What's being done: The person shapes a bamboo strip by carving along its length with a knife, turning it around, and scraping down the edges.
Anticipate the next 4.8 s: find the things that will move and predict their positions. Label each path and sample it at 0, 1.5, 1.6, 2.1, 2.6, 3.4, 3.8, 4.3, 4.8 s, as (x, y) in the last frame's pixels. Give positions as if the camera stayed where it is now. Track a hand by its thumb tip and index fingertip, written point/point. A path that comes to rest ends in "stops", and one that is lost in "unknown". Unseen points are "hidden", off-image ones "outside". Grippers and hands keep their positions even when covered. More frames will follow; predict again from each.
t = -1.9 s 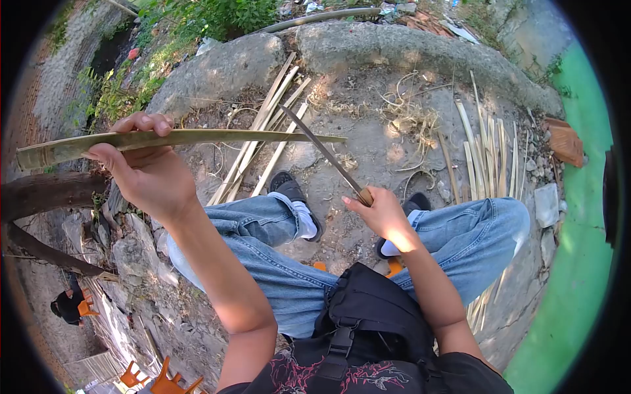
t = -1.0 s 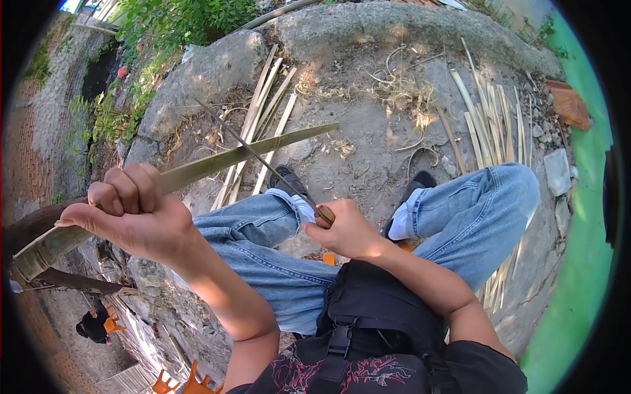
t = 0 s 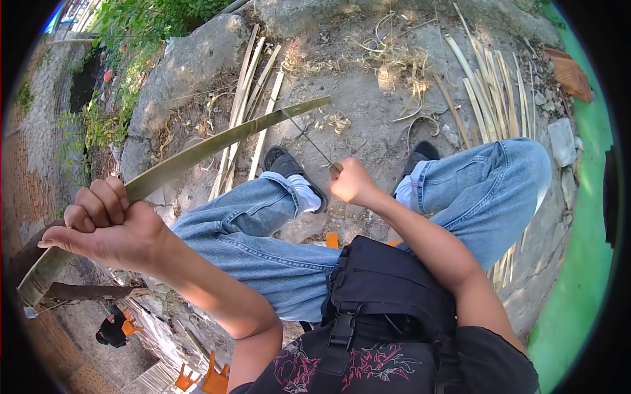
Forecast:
long flat bamboo strip: (187, 159) hidden (198, 150) (190, 154) (146, 184) (152, 191) (167, 184) (179, 168) (187, 157)
long knife with wooden handle: (304, 135) (314, 122) (334, 121) (329, 122) (311, 111) (323, 135) (265, 153) (327, 125) (330, 123)
right hand: (331, 187)/(337, 186) (345, 162)/(349, 162) (351, 161)/(355, 161) (352, 158)/(356, 158) (338, 161)/(345, 162) (336, 182)/(345, 182) (314, 202)/(325, 201) (339, 175)/(345, 174) (343, 161)/(345, 161)

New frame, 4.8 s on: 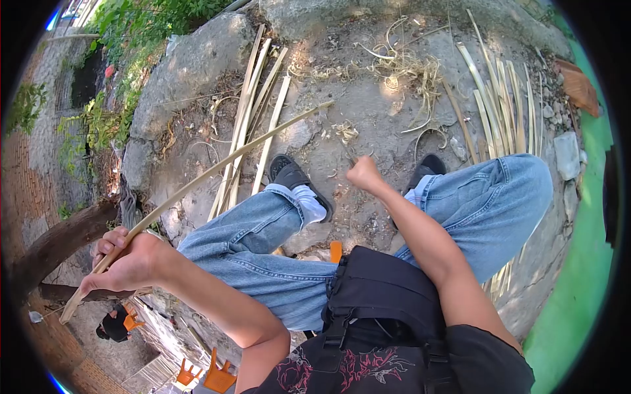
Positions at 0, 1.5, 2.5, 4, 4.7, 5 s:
long flat bamboo strip: (193, 184) (192, 190) (207, 186) (224, 205) (237, 193) (238, 193)
long knife with wooden handle: (337, 136) (287, 145) (334, 127) (296, 151) (308, 134) (329, 124)
left hand: (84, 299)/(103, 257) (78, 263)/(108, 261) (75, 256)/(109, 256) (107, 291)/(134, 288) (100, 281)/(126, 289) (101, 281)/(127, 288)
right hand: (349, 176)/(351, 175) (323, 189)/(334, 190) (348, 155)/(362, 180) (333, 168)/(360, 184) (340, 150)/(364, 168) (349, 145)/(370, 163)

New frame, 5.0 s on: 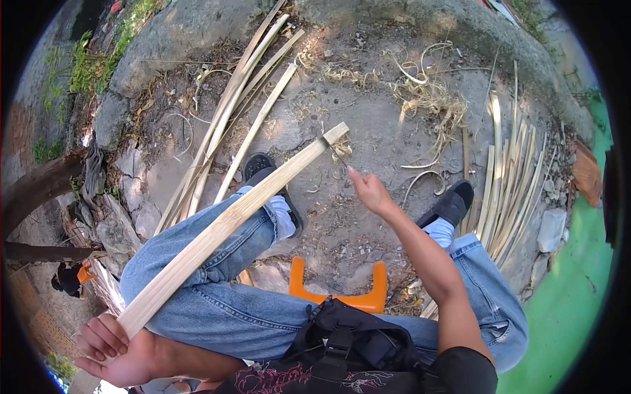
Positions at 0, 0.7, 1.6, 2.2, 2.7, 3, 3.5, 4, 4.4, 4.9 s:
long knife with wooden handle: (330, 146) (334, 151) (335, 148) (321, 146) (303, 159) (325, 142) (289, 172) (350, 135) (327, 150) (332, 144)
left hand: (78, 355)/(103, 359) (81, 365)/(107, 364) (82, 364)/(108, 364) (83, 366)/(110, 367) (77, 349)/(103, 355) (73, 341)/(98, 347) (73, 344)/(99, 347) (73, 344)/(98, 348) (78, 363)/(103, 364) (77, 359)/(103, 363)
right hand: (347, 179)/(364, 203) (343, 187)/(359, 209) (349, 174)/(368, 199) (347, 174)/(365, 199) (340, 197)/(355, 219) (345, 181)/(359, 204) (336, 197)/(351, 218) (358, 168)/(369, 189) (350, 174)/(366, 196) (352, 168)/(365, 192)

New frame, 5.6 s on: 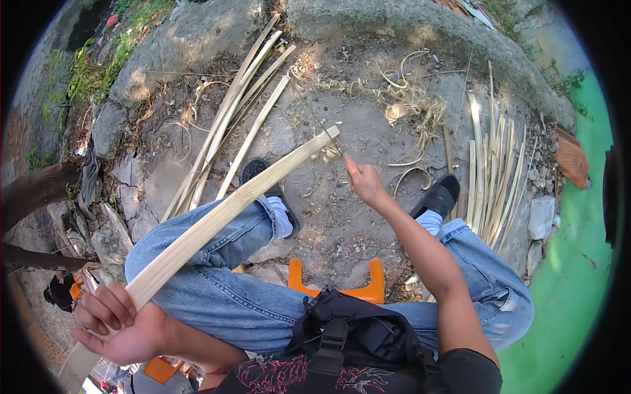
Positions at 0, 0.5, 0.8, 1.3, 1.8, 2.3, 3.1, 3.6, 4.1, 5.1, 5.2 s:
long flat bamboo strip: (201, 233) (197, 235) (203, 224) (207, 219) (209, 218) (194, 229) (207, 219) (211, 216) (200, 226) (198, 229) (196, 232)
long knife with wooden handle: (327, 134) (304, 149) (306, 155) (331, 138) (304, 148) (306, 152) (300, 147) (301, 144) (298, 146) (310, 146) (328, 138)
left hand: (72, 330)/(104, 335) (69, 326)/(101, 329) (68, 322)/(97, 326) (65, 316)/(95, 323) (67, 317)/(97, 324) stops
right hand: (344, 161)/(357, 187) (336, 171)/(353, 195) (337, 180)/(351, 204) (343, 164)/(356, 187) (332, 171)/(349, 194) (323, 181)/(340, 204) (328, 177)/(345, 200) (334, 170)/(348, 195) (329, 171)/(343, 197) (337, 173)/(350, 196) (343, 165)/(356, 188)

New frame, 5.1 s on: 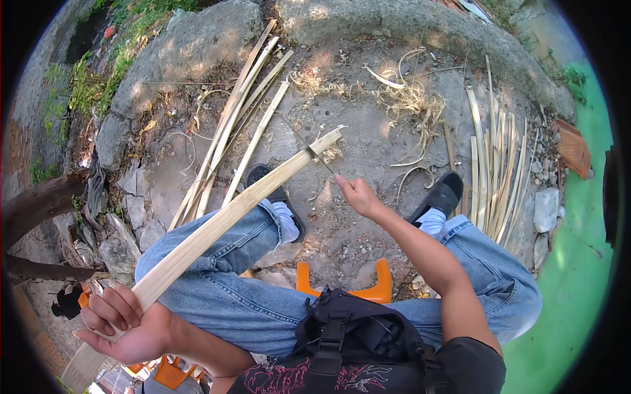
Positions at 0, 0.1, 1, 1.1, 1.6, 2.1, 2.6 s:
long flat bamboo strip: (205, 235) (203, 239) (190, 267) stops
long knife with wooden handle: (312, 151) (330, 141) (351, 119) (350, 117) (342, 99) (345, 96) (384, 103)
left hand: (78, 328)/(108, 332) (78, 327)/(108, 332) (87, 340)/(118, 341) (87, 339)/(117, 340) (85, 334)/(115, 337) (89, 342)/(119, 343) (96, 350)/(125, 349)
right hand: (339, 176)/(354, 198) (345, 168)/(360, 190) (324, 145)/(334, 144) (325, 144)/(334, 145) (326, 143)/(337, 146) (331, 141)/(338, 141) (372, 143)/(380, 144)

